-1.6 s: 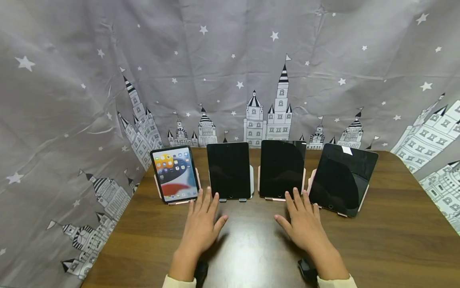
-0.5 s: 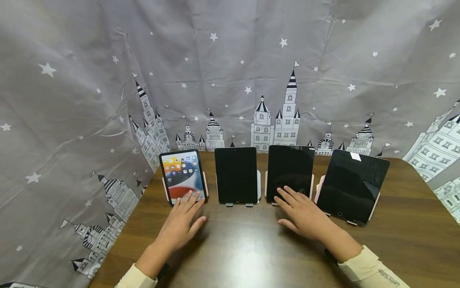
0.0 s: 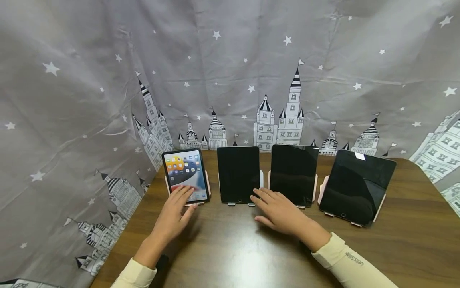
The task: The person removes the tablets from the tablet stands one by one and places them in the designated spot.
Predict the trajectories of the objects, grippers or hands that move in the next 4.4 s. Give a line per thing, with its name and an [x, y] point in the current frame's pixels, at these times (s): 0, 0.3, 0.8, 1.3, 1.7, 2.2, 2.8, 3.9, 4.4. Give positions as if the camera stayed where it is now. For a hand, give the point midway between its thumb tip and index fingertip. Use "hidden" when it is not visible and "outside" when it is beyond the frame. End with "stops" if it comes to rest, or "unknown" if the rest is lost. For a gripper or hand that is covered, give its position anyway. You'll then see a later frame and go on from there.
left hand: [195, 199] [186, 189] [179, 180] [169, 171] [164, 168] [162, 167] [162, 166] [159, 169] [158, 171]
right hand: [254, 209] [241, 205] [222, 191] [209, 179] [203, 174] [201, 170] [200, 167] stops

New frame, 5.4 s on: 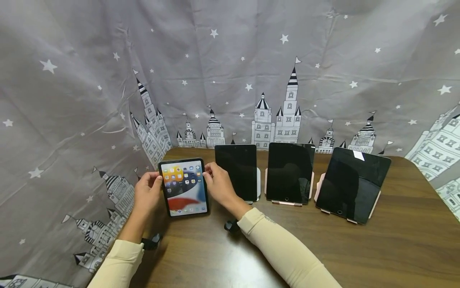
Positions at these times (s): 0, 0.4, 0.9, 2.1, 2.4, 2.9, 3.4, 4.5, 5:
small tablet with lit screen: [184, 188] [186, 195] [185, 205] [182, 218] [181, 224] [181, 228] [181, 230] [181, 235] [181, 237]
left hand: [159, 176] [162, 181] [162, 190] [162, 202] [163, 207] [164, 212] [165, 215] [165, 220] [165, 221]
right hand: [204, 171] [206, 177] [206, 187] [203, 199] [203, 205] [204, 209] [204, 211] [205, 218] [206, 220]

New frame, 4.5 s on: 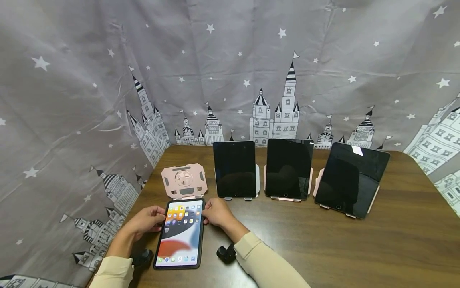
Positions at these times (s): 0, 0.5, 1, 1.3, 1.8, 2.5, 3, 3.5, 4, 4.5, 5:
left hand: [165, 218] [165, 219] [164, 219] [164, 219] [165, 220] [195, 201] [208, 182] [206, 163] [210, 157] [214, 155] [216, 155]
right hand: [204, 215] [205, 217] [205, 217] [206, 217] [206, 217] [214, 202] [236, 178] [254, 158] [256, 154] stops

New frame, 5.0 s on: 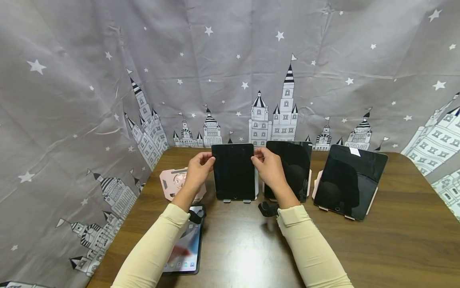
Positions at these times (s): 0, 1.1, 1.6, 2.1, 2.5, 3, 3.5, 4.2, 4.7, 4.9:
black tablet with dark screen: [234, 171] [233, 173] [233, 173] [231, 176] [229, 181] [228, 186] [226, 190] [225, 196] [224, 202] [224, 203]
left hand: [215, 157] [213, 159] [213, 160] [210, 163] [208, 167] [207, 170] [206, 173] [205, 178] [205, 183] [204, 184]
right hand: [254, 155] [254, 158] [254, 158] [252, 161] [250, 164] [249, 169] [247, 171] [247, 177] [246, 181] [246, 183]

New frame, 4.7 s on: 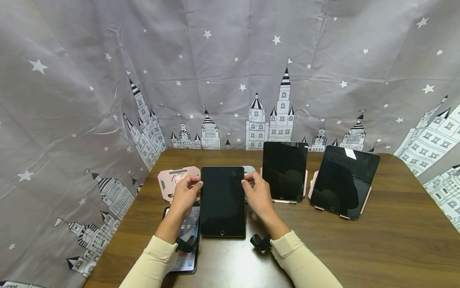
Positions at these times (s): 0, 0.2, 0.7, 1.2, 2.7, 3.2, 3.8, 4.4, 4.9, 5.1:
black tablet with dark screen: [222, 202] [222, 202] [222, 205] [223, 209] [222, 223] [222, 229] [221, 234] stops
left hand: [203, 183] [202, 184] [202, 186] [202, 189] [204, 202] [203, 208] [202, 213] [201, 217] stops
right hand: [244, 181] [243, 182] [244, 184] [244, 188] [244, 201] [244, 207] [243, 212] stops

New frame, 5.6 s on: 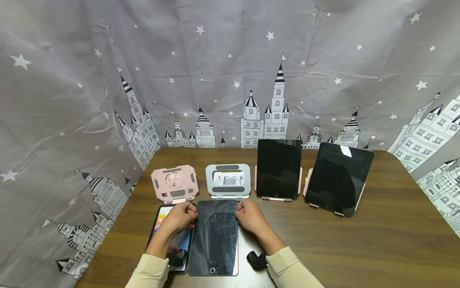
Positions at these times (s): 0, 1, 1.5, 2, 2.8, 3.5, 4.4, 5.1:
left hand: [196, 216] [196, 216] [195, 216] [195, 217] [209, 210] [246, 187] [261, 162] [260, 152]
right hand: [239, 214] [239, 215] [239, 215] [239, 215] [239, 211] [273, 192] [303, 161] [304, 152]

